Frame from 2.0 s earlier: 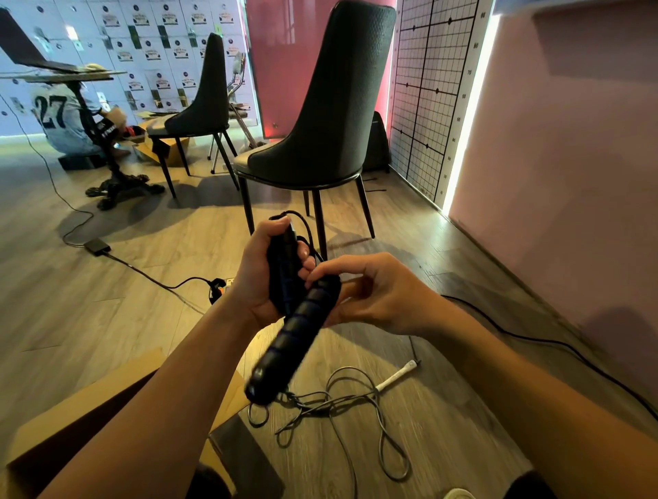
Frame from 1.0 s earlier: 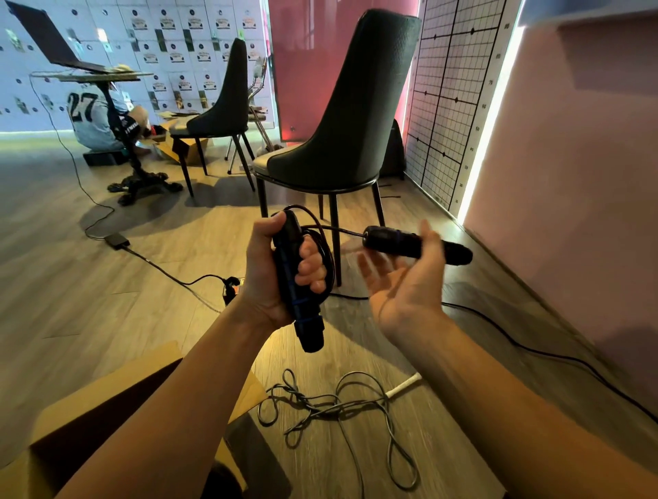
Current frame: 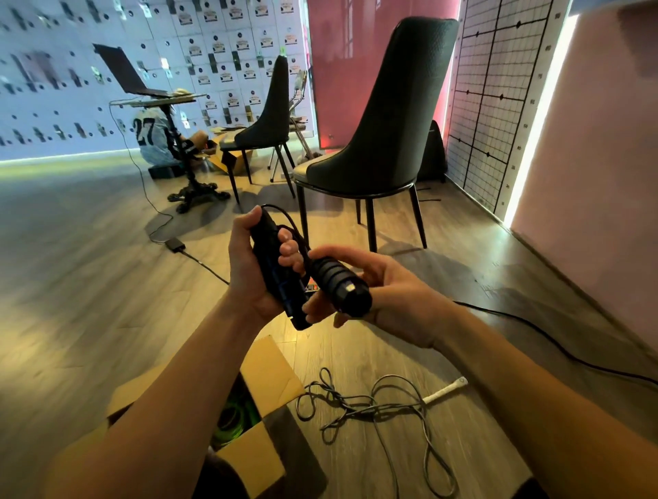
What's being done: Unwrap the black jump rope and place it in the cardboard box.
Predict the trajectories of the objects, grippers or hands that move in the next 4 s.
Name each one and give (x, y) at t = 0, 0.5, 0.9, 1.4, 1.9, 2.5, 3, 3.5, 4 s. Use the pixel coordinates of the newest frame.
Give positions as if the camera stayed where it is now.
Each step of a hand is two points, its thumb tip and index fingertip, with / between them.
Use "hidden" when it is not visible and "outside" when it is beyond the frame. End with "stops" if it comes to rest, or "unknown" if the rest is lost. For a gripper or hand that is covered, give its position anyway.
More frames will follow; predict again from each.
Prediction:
black jump rope: (300, 270) (261, 299) (240, 292) (190, 314) (186, 325) (202, 409) (221, 437) (224, 454) (227, 445)
left hand: (265, 209)/(287, 238) (256, 275)/(263, 317) (246, 270)/(255, 297) (207, 301)/(210, 317) (187, 290)/(189, 317) (192, 393)/(195, 392) (217, 417)/(221, 413) (230, 433)/(221, 436) (225, 410)/(226, 407)
right hand: (339, 298)/(309, 264) (280, 250)/(265, 275) (244, 249)/(240, 264) (206, 257)/(200, 282) (194, 276)/(192, 291) (204, 390)/(205, 392) (226, 422)/(222, 429) (233, 434)/(237, 431) (259, 402)/(260, 403)

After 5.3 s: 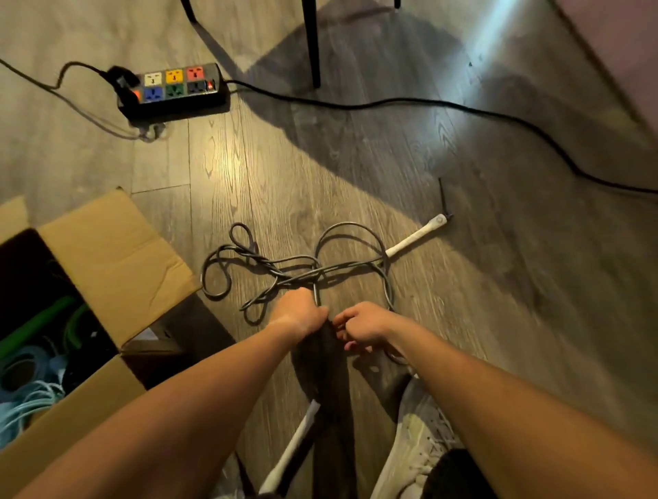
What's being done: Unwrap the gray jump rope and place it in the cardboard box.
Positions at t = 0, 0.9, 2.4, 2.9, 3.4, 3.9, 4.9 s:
gray jump rope with white handles: (314, 273) (548, 447) outside outside hidden (555, 150) hidden

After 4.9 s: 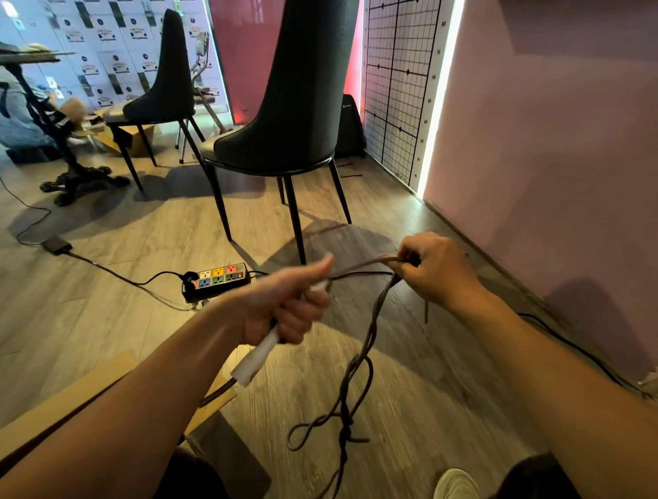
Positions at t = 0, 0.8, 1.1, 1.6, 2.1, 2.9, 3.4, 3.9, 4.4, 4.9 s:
gray jump rope with white handles: (360, 329) (342, 311) (335, 306) (346, 285) (357, 294) (304, 333) (390, 316) (353, 273) (284, 272) (316, 298)
left hand: (337, 263)/(309, 296) (188, 215)/(207, 219) (246, 230)/(253, 252) (334, 274)/(314, 325) (279, 213)/(292, 230) (269, 264)/(268, 282) (350, 313)/(318, 341) (234, 202)/(245, 210) (155, 226)/(172, 229) (277, 285)/(267, 306)
right hand: (380, 262)/(400, 268) (363, 290)/(346, 280) (379, 280)/(360, 268) (405, 230)/(406, 220) (385, 295)/(380, 294) (366, 268)/(389, 286) (414, 229)/(428, 258) (397, 257)/(414, 284) (427, 277)/(439, 297) (483, 236)/(482, 256)

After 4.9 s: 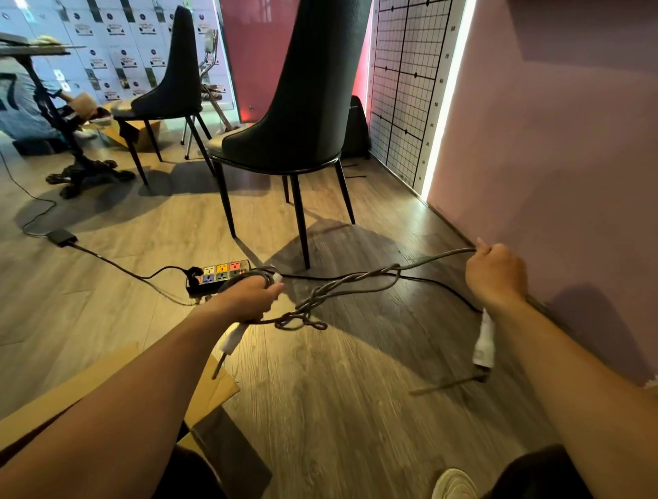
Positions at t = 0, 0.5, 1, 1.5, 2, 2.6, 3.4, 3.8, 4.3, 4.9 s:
gray jump rope with white handles: (324, 296) (348, 320) (340, 311) (339, 302) (371, 274) (331, 324) (337, 288) (355, 286) (358, 287) (331, 269)
left hand: (285, 282)/(275, 302) (319, 348)/(315, 336) (317, 330)/(323, 318) (327, 305)/(338, 295) (314, 291)/(311, 297) (332, 284)/(329, 292) (349, 296)/(324, 321) (346, 306)/(323, 307) (372, 287)/(340, 312) (231, 209)/(254, 209)
right hand: (490, 239)/(489, 259) (517, 254)/(514, 270) (477, 287)/(483, 292) (366, 312)/(356, 289) (438, 242)/(442, 264) (385, 271)/(366, 256) (365, 252)/(363, 257) (378, 260)/(376, 267) (394, 245)/(399, 258) (358, 293)/(367, 303)

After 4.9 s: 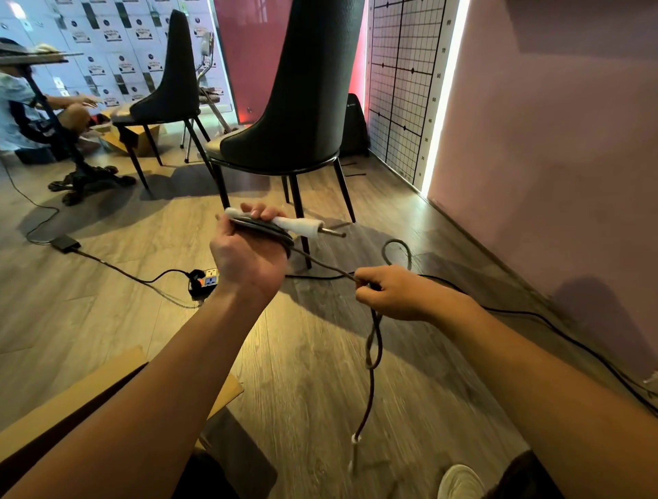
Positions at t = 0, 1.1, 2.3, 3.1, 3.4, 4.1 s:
gray jump rope with white handles: (329, 268) (341, 268) (345, 277) (350, 254) (342, 254) (329, 253)
left hand: (228, 211)/(250, 210) (333, 261)/(313, 305) (332, 244)/(333, 281) (323, 242)/(328, 279) (317, 241)/(319, 279) (282, 211)/(294, 231)
right hand: (357, 291)/(366, 300) (413, 231)/(420, 250) (370, 241)/(368, 257) (381, 245)/(376, 244) (399, 217)/(388, 244) (405, 242)/(415, 266)

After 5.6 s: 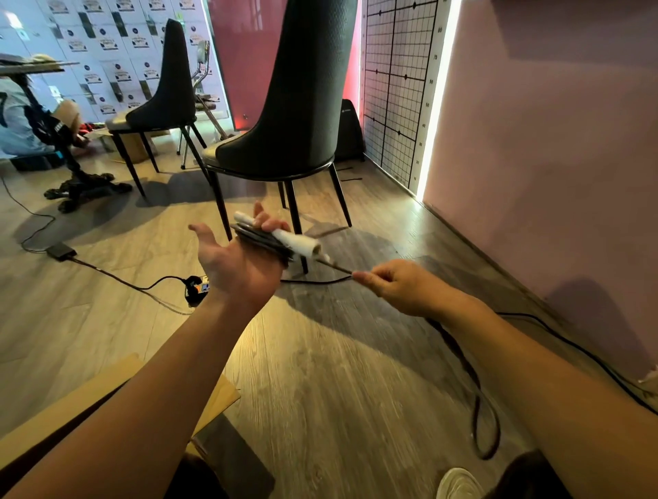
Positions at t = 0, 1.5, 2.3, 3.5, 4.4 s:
gray jump rope with white handles: (298, 255) (332, 284) (304, 270) (307, 267) (270, 257)
left hand: (196, 219)/(260, 207) (332, 256)/(322, 304) (281, 241)/(284, 277) (251, 250)/(259, 277) (207, 219)/(237, 213)
right hand: (354, 273)/(383, 298) (373, 234)/(364, 261) (362, 268)/(362, 270) (398, 232)/(400, 243) (388, 291)/(400, 308)

